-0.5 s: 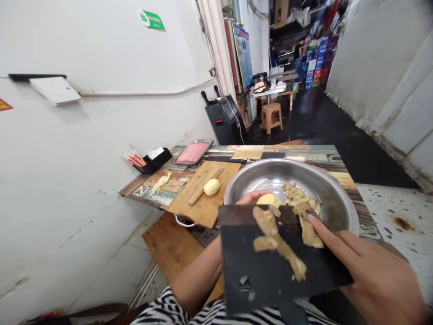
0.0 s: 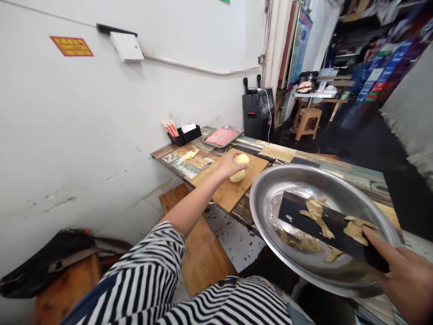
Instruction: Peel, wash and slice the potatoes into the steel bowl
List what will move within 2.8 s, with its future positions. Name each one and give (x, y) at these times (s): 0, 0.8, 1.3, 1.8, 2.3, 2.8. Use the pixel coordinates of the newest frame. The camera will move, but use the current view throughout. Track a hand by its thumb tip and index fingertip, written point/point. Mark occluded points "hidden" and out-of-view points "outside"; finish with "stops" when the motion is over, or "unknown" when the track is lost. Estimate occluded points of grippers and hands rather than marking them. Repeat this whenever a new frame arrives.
cleaver with dark blade and wooden handle: (329, 251) (347, 233) (340, 233) (383, 223) (382, 218) (406, 219)
peeled yellow potato: (242, 161) (248, 165) (251, 168) stops
left hand: (247, 166)/(241, 156) (280, 164)/(278, 157) (364, 228)/(394, 227) (313, 222)/(317, 225) (296, 217)/(311, 219) (286, 216)/(291, 221)

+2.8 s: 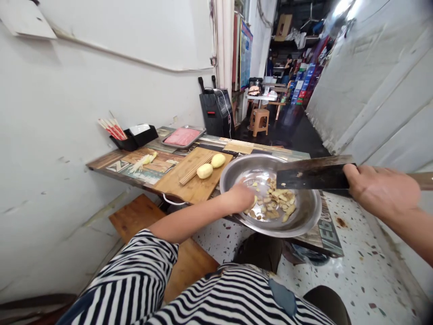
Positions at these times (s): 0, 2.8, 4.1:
cleaver with dark blade and wooden handle: (318, 174) (332, 132) hidden
large steel bowl: (270, 194) hidden outside
pile of potato peels: (274, 202) hidden outside
right hand: (353, 176)/(350, 181) (341, 146)/(333, 140) outside

